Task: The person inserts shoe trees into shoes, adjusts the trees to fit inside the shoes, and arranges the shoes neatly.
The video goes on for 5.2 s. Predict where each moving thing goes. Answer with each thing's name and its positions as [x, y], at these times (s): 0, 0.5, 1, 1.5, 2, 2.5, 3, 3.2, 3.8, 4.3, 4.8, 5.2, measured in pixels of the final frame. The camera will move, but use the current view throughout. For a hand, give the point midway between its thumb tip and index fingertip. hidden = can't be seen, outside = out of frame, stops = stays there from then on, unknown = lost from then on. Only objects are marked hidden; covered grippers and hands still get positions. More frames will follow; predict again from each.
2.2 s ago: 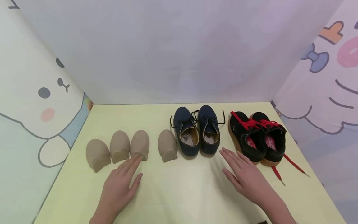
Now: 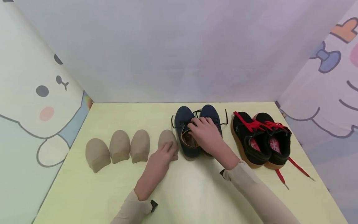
beige shoe tree: [168, 142] [168, 142] [170, 141] [174, 141] [182, 142] [188, 142] [193, 141] [192, 140] [192, 140] [191, 139] [191, 137] [190, 136]
left hand: [174, 153] [168, 152] [170, 150] [173, 150] [180, 150] [190, 145] [195, 141] [194, 139] [191, 138] [191, 135] [190, 135] [186, 137]

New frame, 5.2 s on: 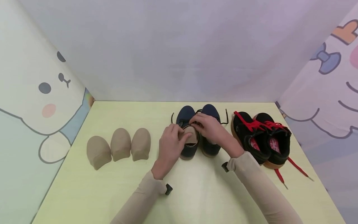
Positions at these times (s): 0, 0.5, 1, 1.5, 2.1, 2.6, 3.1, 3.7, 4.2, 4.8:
left hand: [187, 135] [182, 136] [181, 136] [181, 136] [182, 138] [182, 140] stops
right hand: [192, 126] [187, 132] [187, 132] [187, 132] [186, 133] [185, 133] [185, 132] [185, 131] [185, 130] [185, 128]

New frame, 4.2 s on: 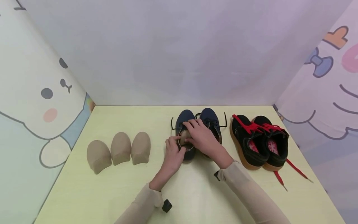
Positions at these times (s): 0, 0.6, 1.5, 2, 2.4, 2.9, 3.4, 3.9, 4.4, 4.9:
left hand: [182, 144] [182, 145] [182, 128] [181, 129] [181, 130] [181, 129] [180, 130] stops

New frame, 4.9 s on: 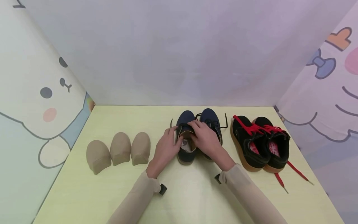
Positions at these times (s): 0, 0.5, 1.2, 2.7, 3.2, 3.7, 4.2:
beige shoe tree: [140, 148] [140, 148] [141, 146] [142, 146] [146, 145] [150, 145] [157, 143]
left hand: [179, 133] [165, 141] [146, 153] [143, 156] [147, 156] [152, 156] [158, 154]
right hand: [189, 130] [196, 133] [210, 140] [214, 135] [216, 132] stops

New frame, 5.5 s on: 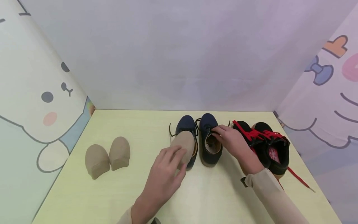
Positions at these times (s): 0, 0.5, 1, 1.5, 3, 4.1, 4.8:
beige shoe tree: [182, 147] [196, 150] [203, 151] [208, 150] [215, 146] stops
left hand: [185, 160] [200, 162] [207, 161] [213, 159] [226, 149] [221, 148] [212, 144]

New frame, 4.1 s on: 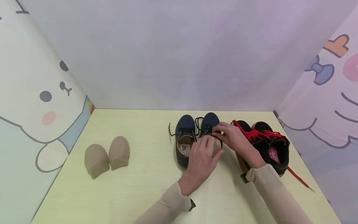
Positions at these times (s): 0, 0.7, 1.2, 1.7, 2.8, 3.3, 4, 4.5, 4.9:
left hand: [221, 148] [212, 144] [211, 147] [209, 147] [208, 147] [208, 148] [208, 147] [207, 143] [212, 136]
right hand: [214, 136] [215, 136] [214, 136] [215, 136] [217, 135] [219, 137] [218, 141] stops

